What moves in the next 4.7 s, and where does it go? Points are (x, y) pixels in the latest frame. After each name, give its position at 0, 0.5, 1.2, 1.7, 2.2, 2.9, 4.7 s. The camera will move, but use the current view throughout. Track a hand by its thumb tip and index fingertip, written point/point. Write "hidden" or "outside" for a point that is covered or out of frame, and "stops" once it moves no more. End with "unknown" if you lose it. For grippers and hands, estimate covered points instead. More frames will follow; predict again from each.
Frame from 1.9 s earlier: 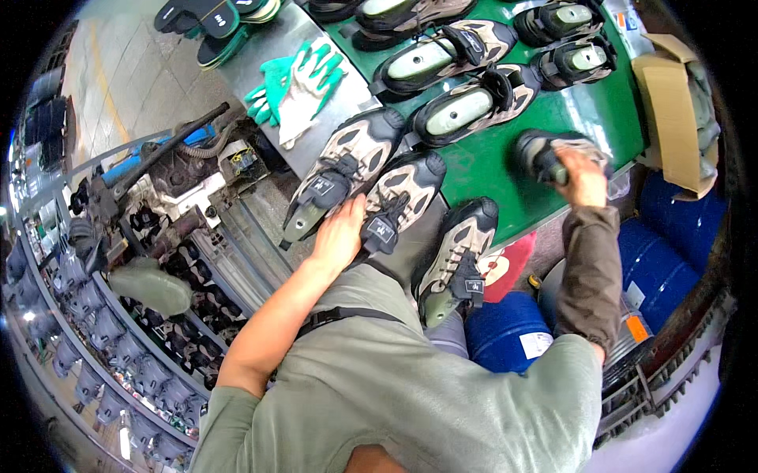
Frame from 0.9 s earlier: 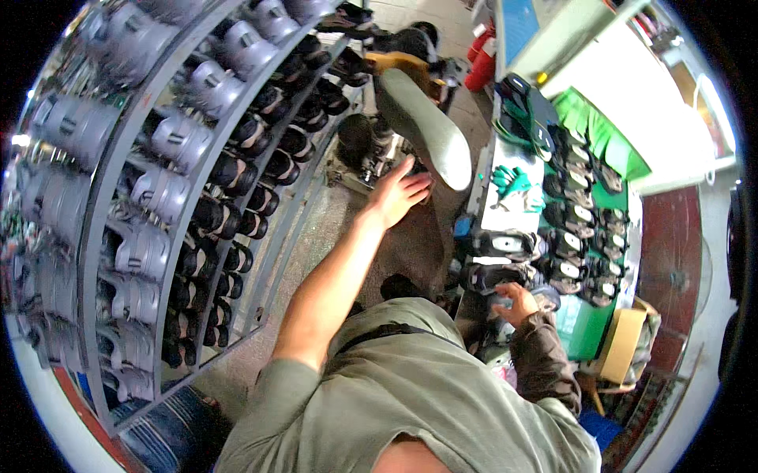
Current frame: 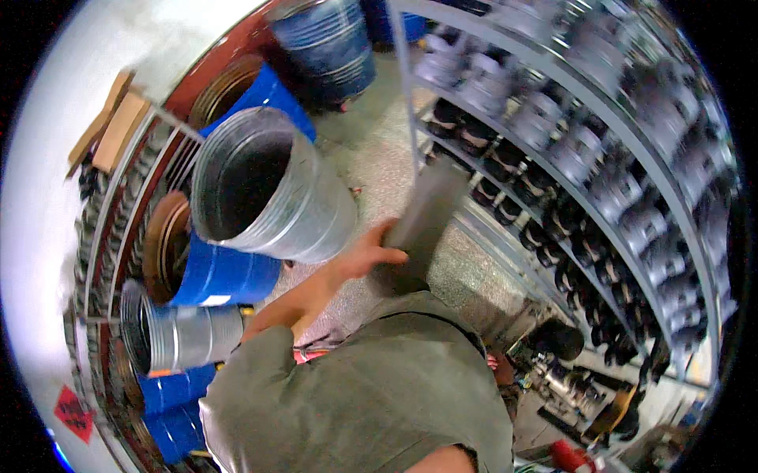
green shoe last: (417, 231) (256, 144) hidden hidden hidden hidden hidden
gray metal shoe rack: (568, 177) (568, 177) (583, 172) (582, 150) (557, 164) (576, 162) (579, 162)
left hand: (406, 256)/(409, 226) (348, 78)/(338, 72) outside (394, 174)/(399, 167) (346, 256)/(349, 254) (406, 241)/(410, 238) (494, 190)/(503, 184)
right hand: (497, 351)/(491, 349) (481, 290)/(487, 277) (506, 353)/(510, 352) (655, 347)/(655, 366) (661, 344)/(667, 348) (634, 283)/(644, 299) (634, 292)/(637, 287)

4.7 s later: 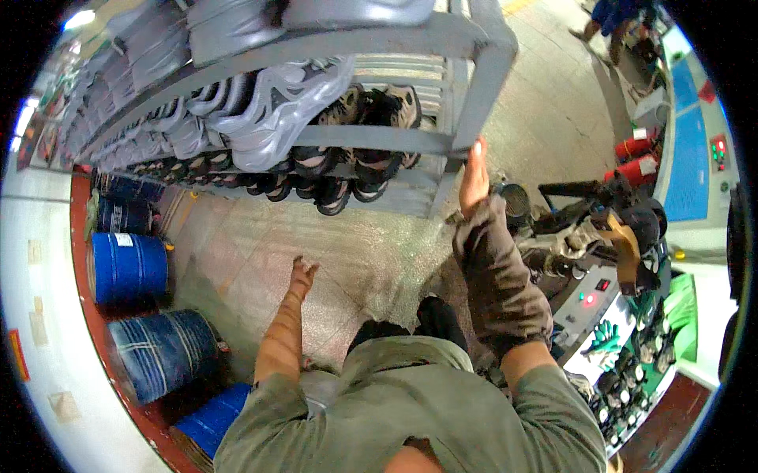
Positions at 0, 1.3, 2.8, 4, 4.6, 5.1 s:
gray metal shoe rack: (302, 118) (266, 226) (245, 380) (219, 244) (290, 160) (290, 160)
left hand: (308, 267)/(303, 253) (322, 418)/(292, 394) (235, 463)/(229, 454) (155, 372)/(160, 356) (344, 330)/(349, 322) (454, 289)/(455, 280)
right hand: (476, 146)/(469, 125) (536, 60)/(531, 41) (510, 463)/(498, 421) (283, 464)/(253, 444) (460, 409)/(470, 397) (510, 432)/(506, 436)

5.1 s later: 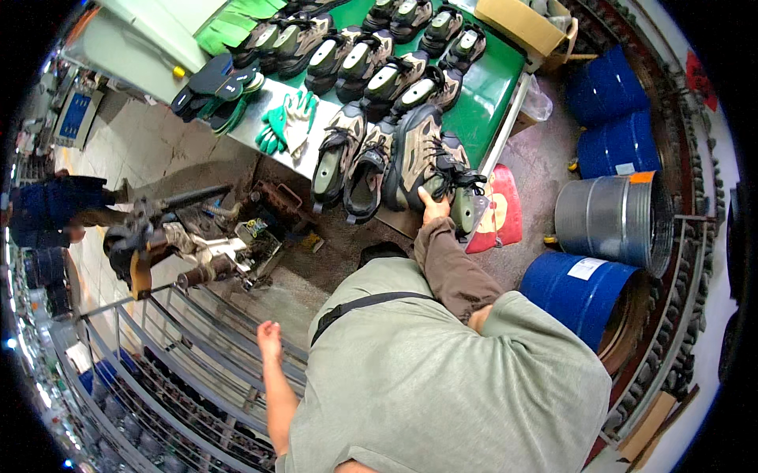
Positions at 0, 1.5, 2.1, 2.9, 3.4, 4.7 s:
beige and black sneaker: (413, 156) (189, 306) (189, 316) (189, 340) (262, 322) outside
left hand: (276, 323)/(271, 321) (250, 309)/(233, 308) (228, 322)/(215, 305) (259, 321)/(239, 307) (292, 328)/(263, 311) outside
right hand: (420, 189)/(434, 183) (145, 267)/(148, 250) (149, 296)/(138, 287) (161, 341)/(141, 329) (290, 296)/(266, 271) outside

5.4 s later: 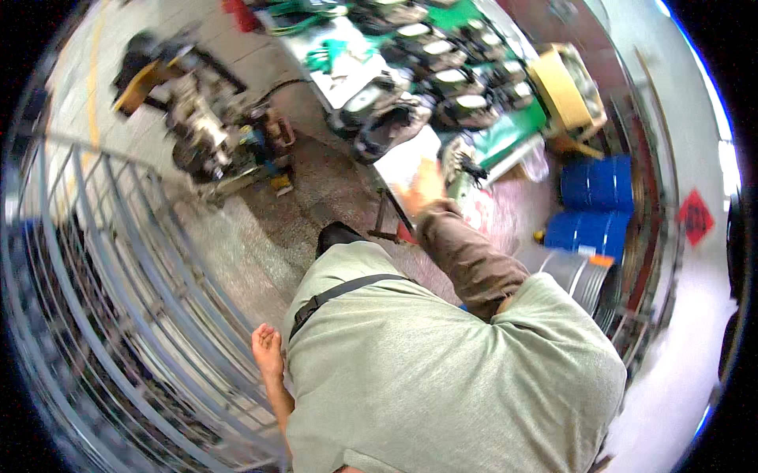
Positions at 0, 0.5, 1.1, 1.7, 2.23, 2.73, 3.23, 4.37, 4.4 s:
beige and black sneaker: (459, 166) (462, 172) (310, 165) (186, 136) (181, 133) (186, 160) (182, 167) (263, 118) (238, 128)
green shoe last: (459, 183) (477, 192) (352, 122) hidden hidden hidden hidden (143, 187) (133, 227)
left hand: (278, 334)/(266, 324) (308, 205)/(308, 175) (240, 176)/(253, 144) (231, 180)/(207, 174) (199, 169)/(197, 158) (203, 200)/(193, 189) (213, 205)/(199, 189) (165, 191)/(161, 174) (160, 230)/(150, 203)
right hand: (400, 183)/(421, 154) (468, 200)/(474, 192) (381, 134)/(352, 127) (159, 78)/(177, 67) (138, 88)/(149, 81) (134, 137)/(133, 102) (127, 149)/(123, 108) (272, 140)/(254, 114) (256, 141)/(235, 115)

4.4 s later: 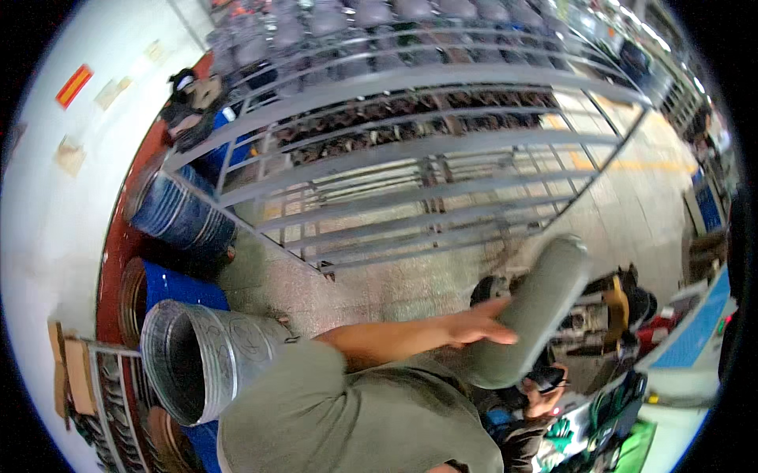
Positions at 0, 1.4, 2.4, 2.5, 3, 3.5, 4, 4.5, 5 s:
beige and black sneaker: outside outside outside outside (518, 422) (556, 350) (561, 349) (549, 344) (549, 350)
green shoe last: outside outside outside outside (556, 432) hidden hidden hidden hidden
left hand: (514, 343)/(533, 306) (373, 310)/(386, 303) (510, 423)/(526, 426) (521, 441)/(540, 453) (504, 366)/(539, 372) (514, 377)/(525, 343) (530, 361)/(531, 340) (522, 344)/(527, 328) (505, 358)/(522, 339)
right hand: (525, 389)/(553, 371) (424, 456)/(430, 461) outside outside (561, 460)/(560, 437) (611, 333)/(616, 334) (618, 305)/(625, 301) (592, 306)/(618, 300) (585, 320)/(616, 313)

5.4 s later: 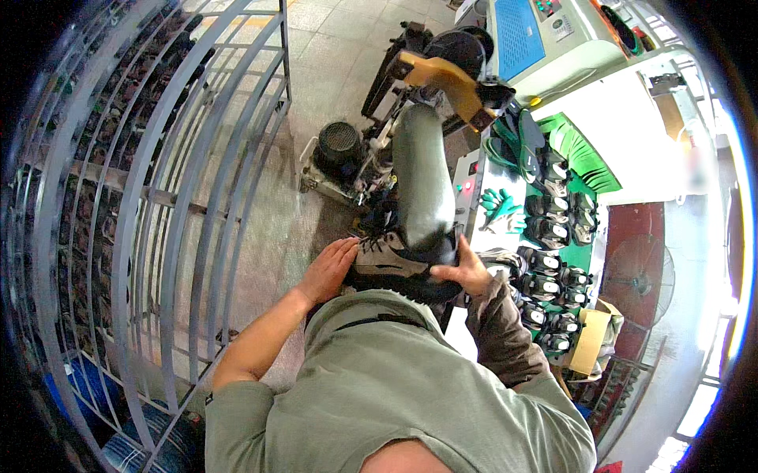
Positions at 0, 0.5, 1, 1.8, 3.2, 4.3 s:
beige and black sneaker: (400, 265) (433, 262) (255, 210) hidden hidden hidden
green shoe last: (423, 175) (435, 167) (204, 416) hidden hidden hidden
beige and black sneaker: hidden hidden hidden hidden (478, 300) (406, 169)
left hand: (350, 278)/(357, 245) (434, 159)/(443, 163) (231, 444)/(199, 404) (278, 339)/(263, 326) (492, 251)/(517, 257) (401, 215)/(380, 188)
right hand: (433, 272)/(437, 235) (438, 267)/(434, 243) (333, 230)/(320, 156) (243, 308)/(220, 265) (523, 328)/(513, 296) (403, 78)/(418, 78)

